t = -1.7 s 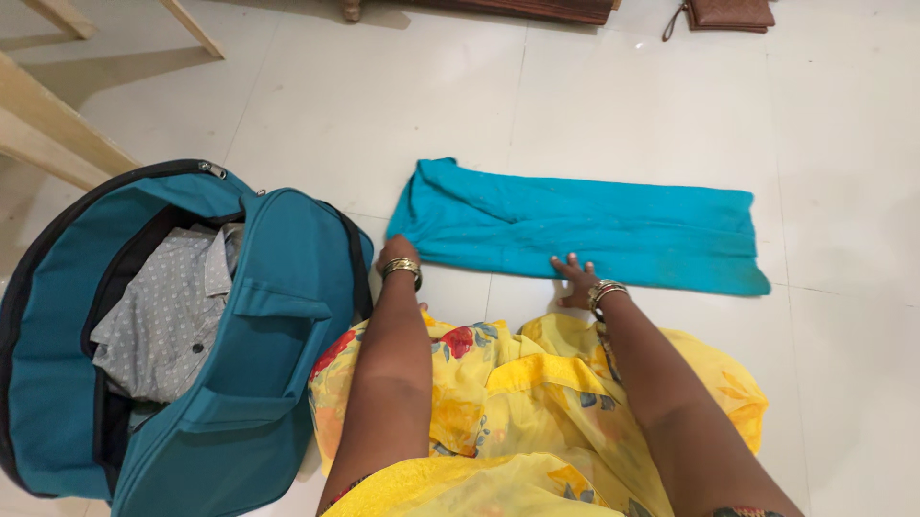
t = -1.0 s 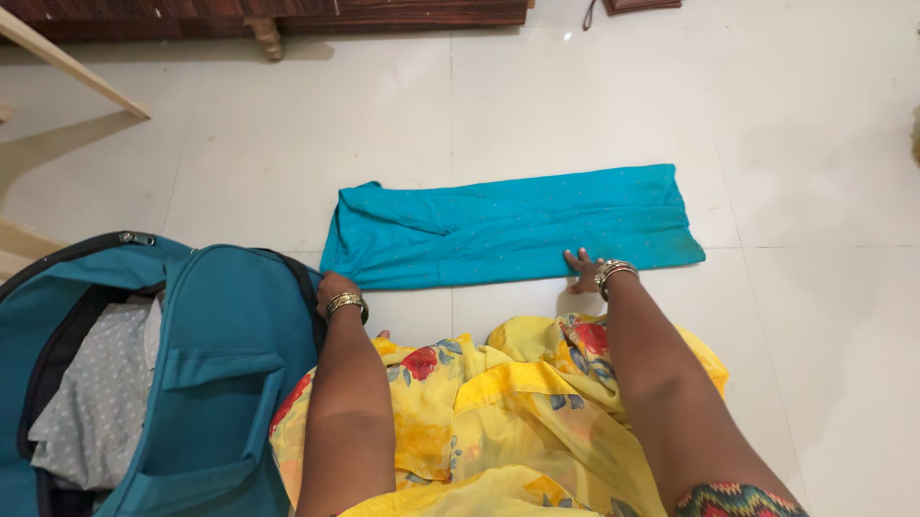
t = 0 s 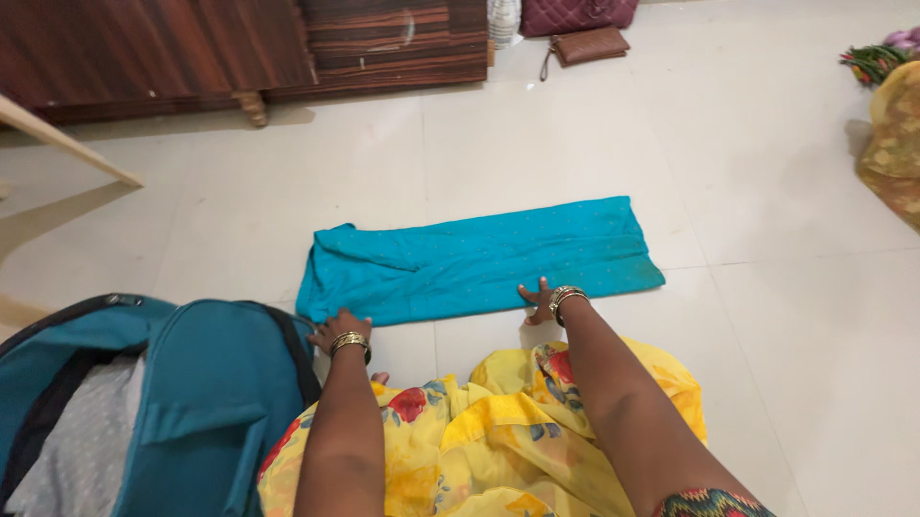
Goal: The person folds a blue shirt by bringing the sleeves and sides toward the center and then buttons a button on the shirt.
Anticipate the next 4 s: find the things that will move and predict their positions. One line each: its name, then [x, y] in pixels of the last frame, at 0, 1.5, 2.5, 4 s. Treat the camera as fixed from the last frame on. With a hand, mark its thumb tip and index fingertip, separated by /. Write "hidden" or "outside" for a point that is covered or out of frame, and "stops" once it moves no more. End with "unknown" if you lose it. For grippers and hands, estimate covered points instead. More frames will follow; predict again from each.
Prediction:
turquoise blue button-up shirt: [482, 263] [463, 246] [458, 248] [454, 256]
left hand: [368, 320]/[345, 314] [433, 273]/[409, 250] [427, 270]/[407, 248] [470, 232]/[461, 221]
right hand: [527, 326]/[521, 289] [552, 191]/[583, 174] [532, 214]/[547, 194] [463, 258]/[471, 230]

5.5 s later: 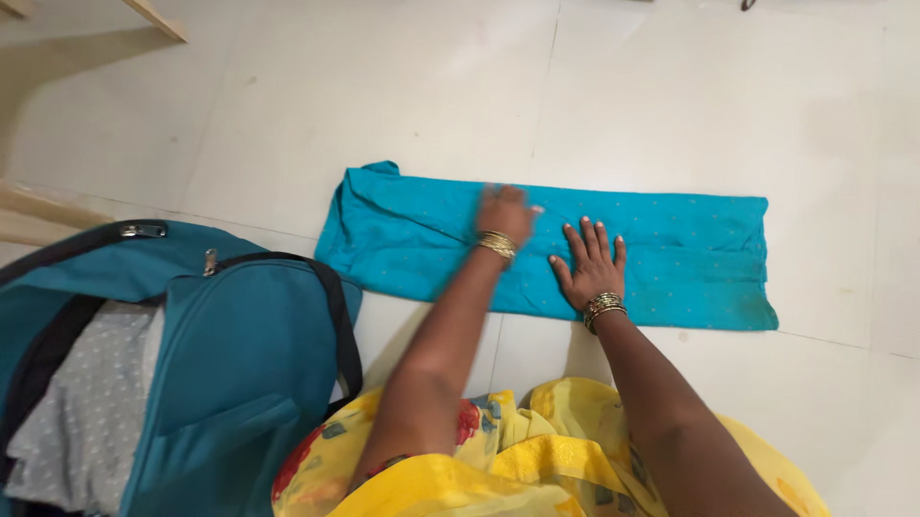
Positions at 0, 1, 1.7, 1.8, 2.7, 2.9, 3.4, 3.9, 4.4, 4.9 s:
turquoise blue button-up shirt: [546, 248] [549, 251] [546, 251] [544, 250] [546, 246] [552, 247] [556, 250] [636, 287] [615, 261] [614, 262]
left hand: [535, 209]/[517, 194] [542, 243]/[502, 201] [541, 244]/[502, 202] [541, 244]/[502, 202] [542, 241]/[504, 200] [544, 238]/[504, 196] [528, 249]/[505, 208] [422, 272]/[400, 251] [376, 258]/[366, 246] [374, 250]/[361, 240]
right hand: [554, 260]/[569, 227] [555, 258]/[573, 225] [609, 208]/[617, 195] [658, 207]/[664, 198] [664, 239]/[702, 213] [598, 235]/[631, 204] [564, 251]/[584, 216] [674, 294]/[697, 261] [843, 347]/[869, 378] [769, 300]/[845, 327]

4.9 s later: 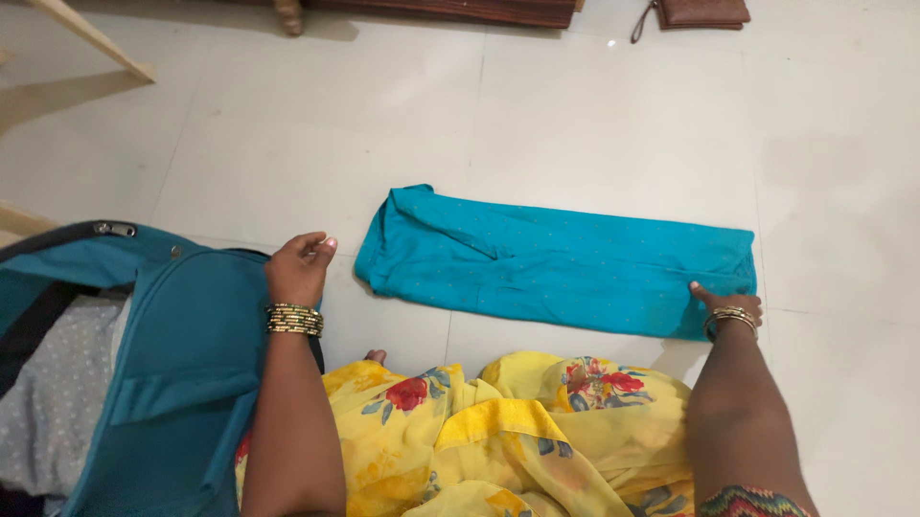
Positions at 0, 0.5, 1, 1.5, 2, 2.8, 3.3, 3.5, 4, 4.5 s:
turquoise blue button-up shirt: [558, 267] [551, 273] [484, 259] [464, 244] [438, 226] [437, 220] [435, 219] [436, 218] [436, 230] [445, 248]
left hand: [332, 242]/[321, 237] [333, 244]/[323, 238] [338, 243]/[327, 237] [351, 247]/[339, 239] [389, 263]/[373, 259] [402, 257]/[395, 254] [415, 278]/[378, 264] [417, 278]/[380, 263] [403, 260]/[367, 249] [370, 237]/[405, 239]
right hand: [686, 283]/[753, 303] [679, 259]/[699, 259] [561, 277]/[567, 244] [513, 307]/[544, 276] [517, 271]/[527, 261] [491, 256]/[502, 229] [489, 275]/[509, 240] [467, 298]/[473, 243] [474, 318]/[459, 304] [420, 196]/[415, 166]

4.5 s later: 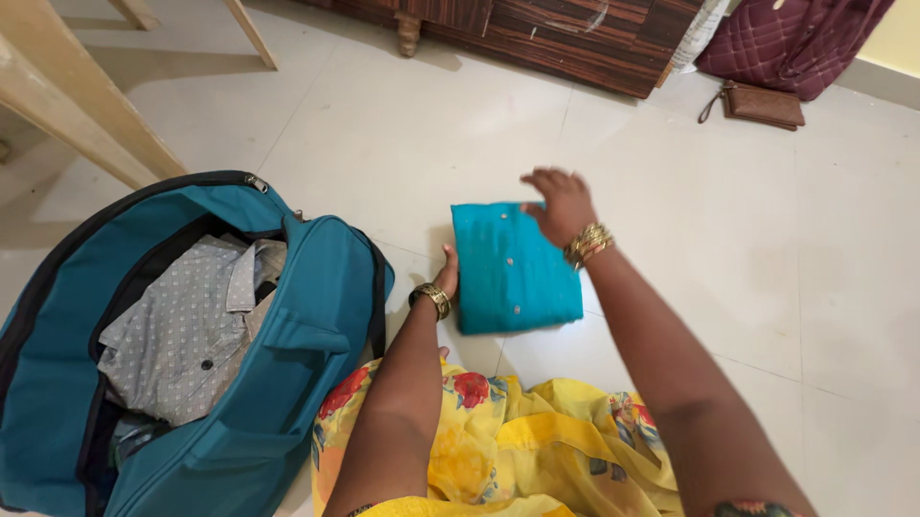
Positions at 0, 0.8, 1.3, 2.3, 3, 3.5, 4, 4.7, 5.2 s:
turquoise blue button-up shirt: [513, 269] [518, 269] [529, 254] [538, 283] [559, 262] [583, 258] [609, 257] [835, 227] outside
left hand: [451, 243]/[472, 253] [477, 274]/[460, 280] [467, 254]/[471, 244] [490, 277]/[477, 282] [499, 303]/[484, 258] [515, 305]/[510, 285] [533, 282]/[507, 241] [728, 25]/outside [794, 402]/[820, 309]
right hand: [524, 215]/[524, 187] [561, 278]/[579, 273] [609, 264]/[604, 233] [554, 325]/[564, 338] [588, 317]/[625, 296] [586, 302]/[625, 297] [639, 285]/[637, 263] outside outside

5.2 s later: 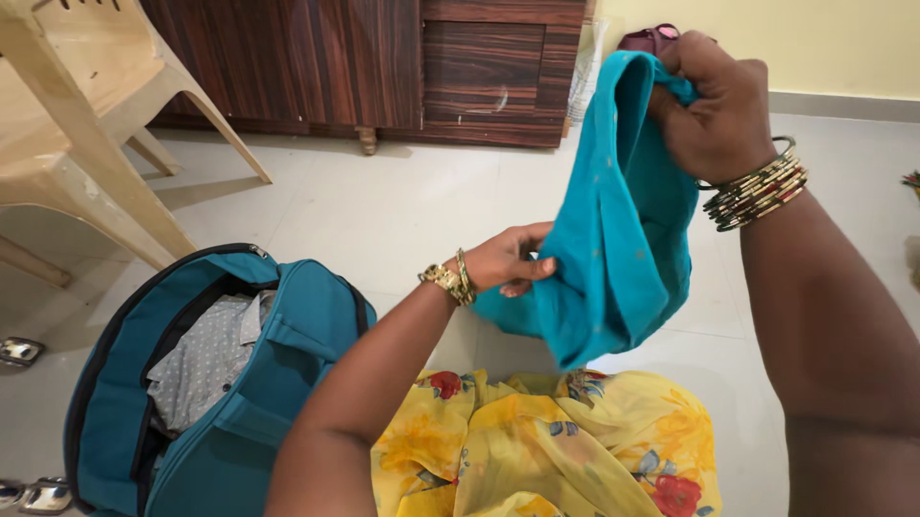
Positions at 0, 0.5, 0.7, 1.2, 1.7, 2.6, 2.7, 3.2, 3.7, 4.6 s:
turquoise blue button-up shirt: [615, 237] [619, 266] [585, 266] [506, 307] [497, 311] stops
left hand: [551, 276]/[575, 225] [488, 294]/[511, 277] [389, 242]/[440, 251] [493, 356]/[487, 323] [488, 374]/[484, 350] [486, 311]/[483, 315] [494, 315]/[493, 317] [483, 314]/[482, 319] stops
right hand: [659, 84]/[677, 95] [705, 131]/[743, 138] [682, 161]/[718, 160] [527, 359]/[524, 340] [511, 340]/[515, 335] [491, 305]/[495, 287] [492, 315]/[499, 296] stops

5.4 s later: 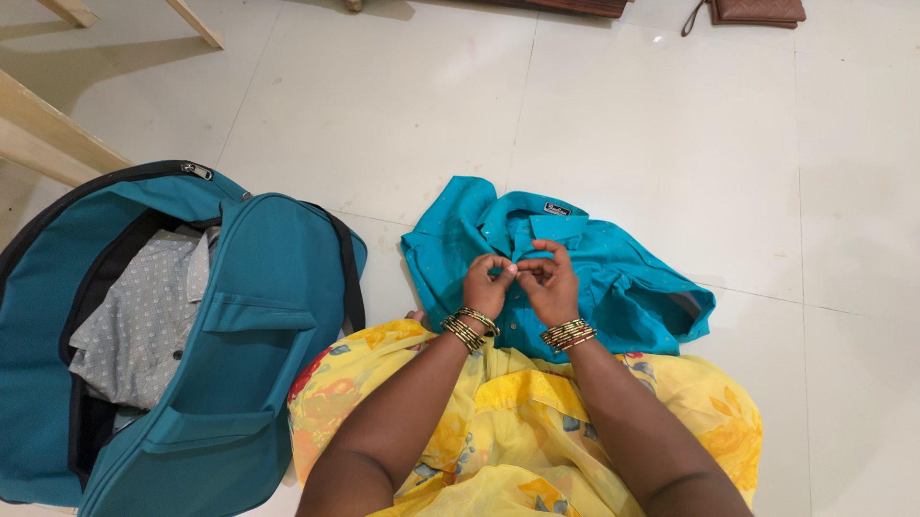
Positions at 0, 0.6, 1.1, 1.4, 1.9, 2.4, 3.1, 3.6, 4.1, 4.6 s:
right hand: [520, 272]/[535, 245] [546, 251]/[570, 226] [546, 250]/[569, 224] [542, 251]/[558, 231] [519, 271]/[530, 249] [519, 270]/[536, 247] [512, 274]/[523, 249] [519, 271]/[532, 240] [530, 262]/[546, 232] [555, 247]/[575, 228]

